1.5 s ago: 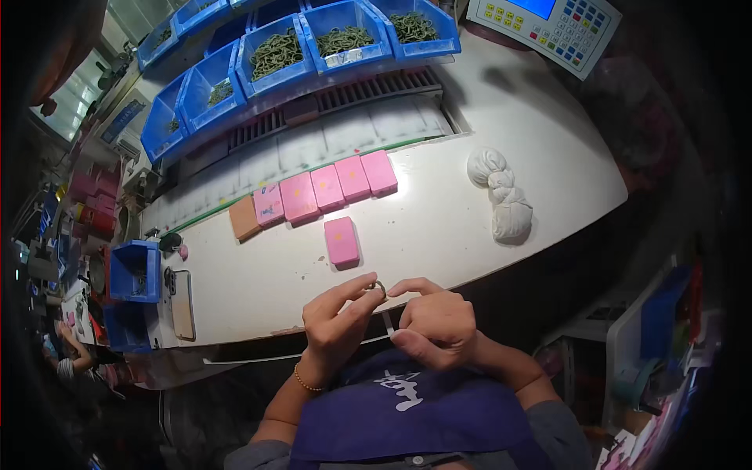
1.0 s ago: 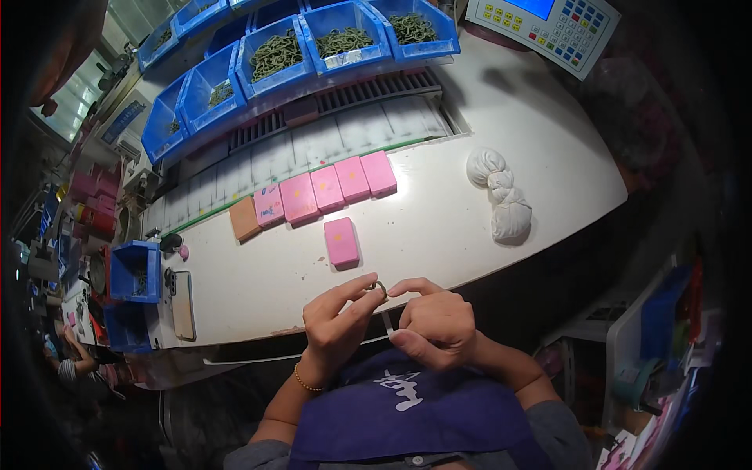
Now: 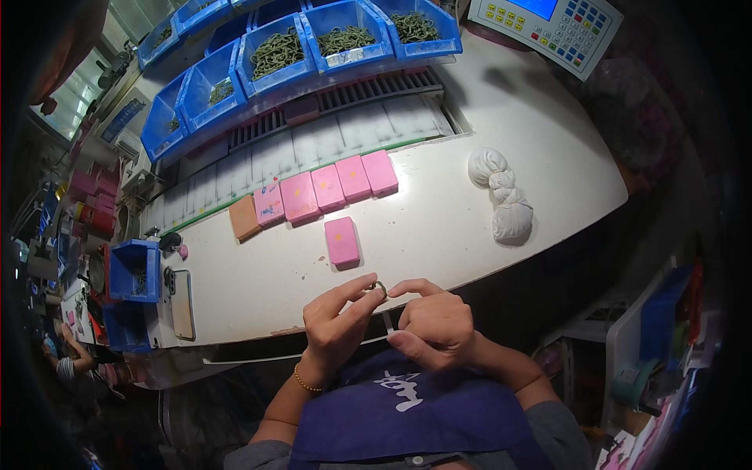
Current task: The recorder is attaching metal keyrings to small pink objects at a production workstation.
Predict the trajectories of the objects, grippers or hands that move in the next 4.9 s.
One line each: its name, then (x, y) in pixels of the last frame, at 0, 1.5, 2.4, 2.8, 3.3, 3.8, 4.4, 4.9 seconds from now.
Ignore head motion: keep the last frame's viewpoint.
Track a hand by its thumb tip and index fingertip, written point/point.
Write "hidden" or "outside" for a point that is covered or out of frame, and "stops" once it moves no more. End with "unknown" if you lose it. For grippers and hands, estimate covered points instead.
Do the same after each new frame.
green wax ring: (377, 290) (386, 295) (378, 284) (380, 334) (368, 334) (327, 235) hidden hidden
pink rubber mold: (342, 241) (342, 241) (342, 241) (342, 241) (342, 241) (342, 241) (340, 327) (342, 350)
left hand: (370, 299)/(378, 290) (374, 299)/(378, 300) (376, 297)/(374, 296) (387, 347)/(391, 346) (372, 343)/(376, 347) (329, 245)/(331, 253) (348, 310)/(318, 311) (346, 365)/(332, 338)

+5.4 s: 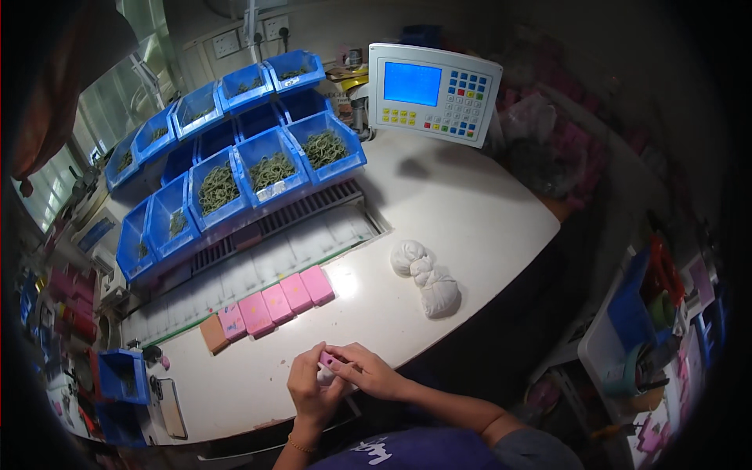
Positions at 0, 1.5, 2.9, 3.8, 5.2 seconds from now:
pink rubber mold: (329, 362) (319, 403) (316, 408) (316, 411) (389, 285)
left hand: (344, 366)/(323, 345) (342, 416)/(309, 396) (339, 420)/(308, 401) (339, 424)/(309, 405) (397, 303)/(386, 267)
right hand: (336, 366)/(328, 344) (462, 139)/(476, 137) (439, 133)/(456, 133) (426, 115)/(454, 115) (390, 294)/(382, 262)

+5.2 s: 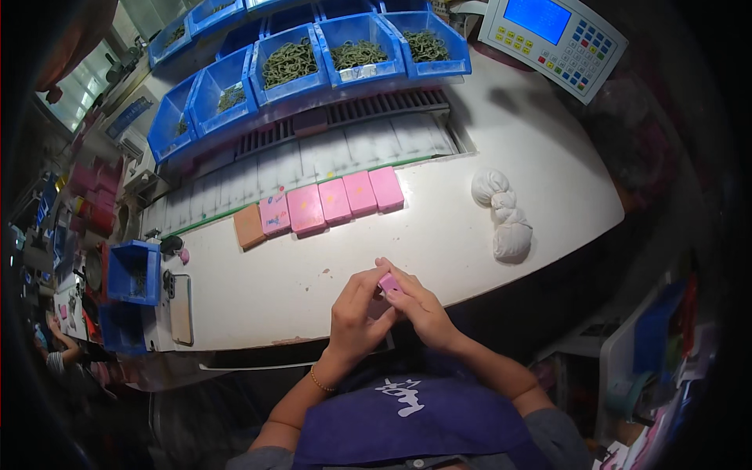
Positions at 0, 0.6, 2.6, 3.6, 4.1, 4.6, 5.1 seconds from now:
pink rubber mold: (389, 286) (381, 268) (405, 299) stops
left hand: (397, 303)/(386, 267) (373, 287)/(357, 260) (382, 286)/(390, 288) (385, 288)/(392, 296) (383, 289)/(391, 292) (385, 291)/(388, 292) (384, 294)/(387, 297)
right hand: (390, 294)/(382, 262) (415, 255)/(403, 236) (399, 269)/(388, 269) (399, 273)/(390, 274) (400, 279)/(392, 275) stops

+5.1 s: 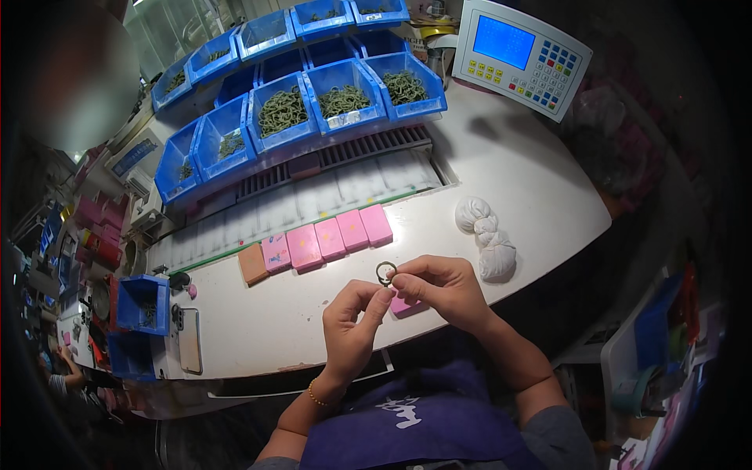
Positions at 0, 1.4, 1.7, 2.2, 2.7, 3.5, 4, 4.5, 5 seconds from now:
green wax ring: (387, 273) (382, 300) (379, 300) (385, 296) (385, 294) (364, 289) (345, 291) (345, 226) (355, 130)
left hand: (386, 295)/(388, 298) (383, 306)/(383, 294) (380, 306)/(379, 292) (385, 309)/(382, 294) (389, 310)/(388, 295) (375, 301)/(379, 301) (353, 298)/(363, 302) (343, 237)/(347, 247) (358, 140)/(360, 147)

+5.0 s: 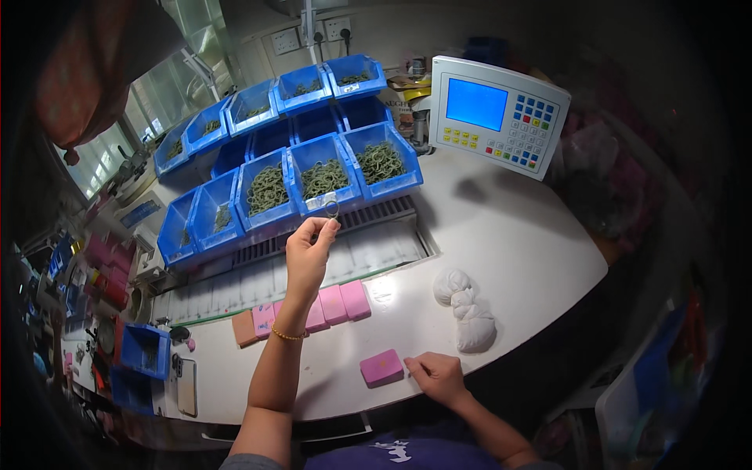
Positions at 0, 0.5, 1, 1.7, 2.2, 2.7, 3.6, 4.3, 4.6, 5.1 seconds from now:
pink rubber mold: (381, 368) (381, 368) (388, 359) (403, 349) (404, 351) (405, 349) (348, 361) (338, 370) (346, 391) (347, 365)
white knotted cloth powder bag: (466, 310) (466, 310) (466, 310) (466, 310) (466, 310) (466, 310) hidden (417, 319) (370, 361) (374, 395)
left hand: (334, 220)/(337, 226) (352, 220)/(345, 233) (398, 370)/(385, 340) (414, 360)/(401, 334) (416, 362)/(404, 335) (417, 360)/(405, 333) (315, 349)/(341, 326) (316, 332)/(355, 339) (330, 347)/(366, 361) (334, 350)/(359, 349)
right hand: (408, 361)/(414, 367) (407, 367)/(412, 372) (539, 169)/(558, 156) (539, 141)/(548, 143) (530, 146)/(540, 148) (526, 147)/(539, 147) (366, 376)/(374, 333) (422, 338)/(407, 318) (382, 380)/(360, 368) (395, 414)/(364, 400)

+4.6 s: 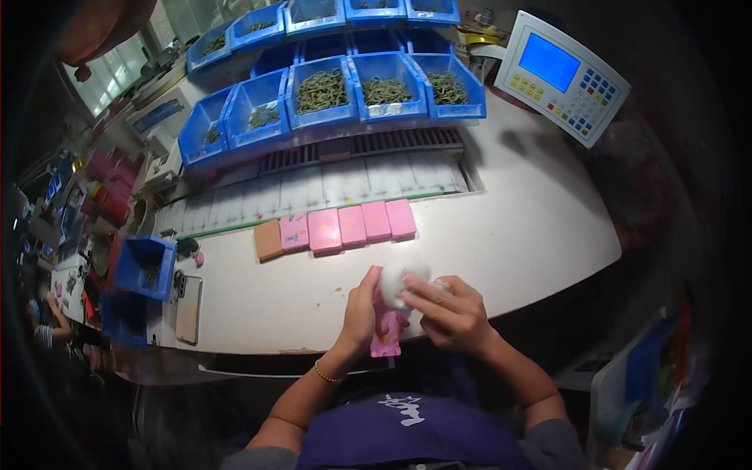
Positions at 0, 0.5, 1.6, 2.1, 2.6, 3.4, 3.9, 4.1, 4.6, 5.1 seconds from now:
pink rubber mold: (384, 320) (384, 293) (403, 327) (401, 324) (399, 320) (342, 297) (303, 178) (255, 194) stops
white knotted cloth powder bag: (414, 288) (407, 328) (486, 266) stops
pink rubber mold: (401, 219) (401, 219) (401, 219) (401, 219) (401, 219) (401, 219) (401, 219) (401, 219) (436, 291) (404, 309)
left hand: (369, 269)/(402, 290) (373, 273)/(394, 276) (415, 336)/(425, 322) (409, 339)/(417, 314) (406, 337)/(412, 315) (355, 309)/(335, 286) (311, 177)/(287, 180) (360, 198)/(330, 173) (432, 313)/(442, 265) (412, 325)/(408, 290)
right hand: (423, 310)/(408, 294) (428, 351)/(401, 332) (408, 326)/(408, 311) (403, 327)/(402, 308) (407, 328)/(412, 310) (412, 304)/(410, 294) (412, 307)/(411, 296) (413, 305)/(413, 294) (434, 292)/(427, 281) (404, 318)/(399, 283)

